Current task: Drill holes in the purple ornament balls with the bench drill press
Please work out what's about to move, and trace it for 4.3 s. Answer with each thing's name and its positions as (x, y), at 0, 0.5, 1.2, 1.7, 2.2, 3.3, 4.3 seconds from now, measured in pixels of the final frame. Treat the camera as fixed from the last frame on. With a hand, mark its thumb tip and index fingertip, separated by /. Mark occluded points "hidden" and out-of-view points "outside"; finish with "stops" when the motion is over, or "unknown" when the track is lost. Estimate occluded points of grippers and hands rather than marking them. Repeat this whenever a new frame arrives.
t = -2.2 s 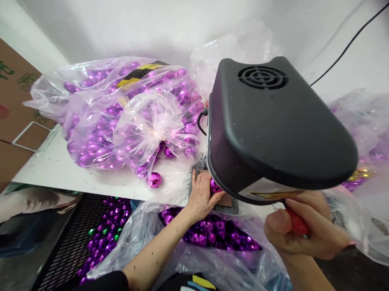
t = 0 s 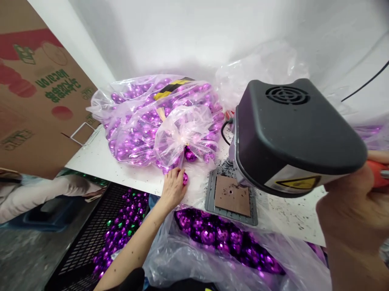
shiny purple ornament ball: (182, 179) (183, 177) (229, 186) (235, 191) (235, 191) (235, 190) hidden
red drill press feed handle: (376, 174) (375, 169) (369, 167) (372, 169) hidden (380, 181) (360, 140)
left hand: (184, 181)/(184, 168) (189, 182)/(181, 168) (231, 191)/(228, 179) (238, 197)/(235, 182) (236, 197)/(236, 181) (238, 197)/(236, 182) (194, 212)/(196, 201)
right hand: (333, 153)/(328, 153) (341, 150)/(331, 155) (347, 149)/(331, 155) (343, 150)/(332, 156) unknown

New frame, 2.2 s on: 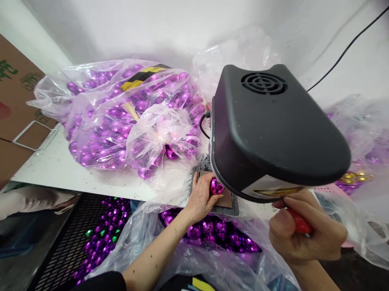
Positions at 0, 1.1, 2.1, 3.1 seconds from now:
red drill press feed handle: hidden (343, 172) (326, 132) (326, 132)
open clear plastic bag of purple balls: (204, 242) (204, 242) (204, 242) (209, 251)
left hand: (218, 192)/(218, 176) (220, 192)/(218, 177) (177, 215)/(179, 202) (207, 210)/(208, 216)

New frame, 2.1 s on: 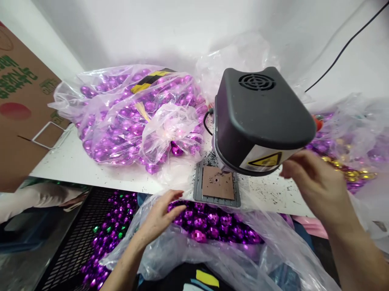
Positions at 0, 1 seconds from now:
left hand: (183, 205)/(185, 194) (211, 201)/(212, 209)
right hand: (283, 163)/(280, 165) (244, 213)/(241, 214)

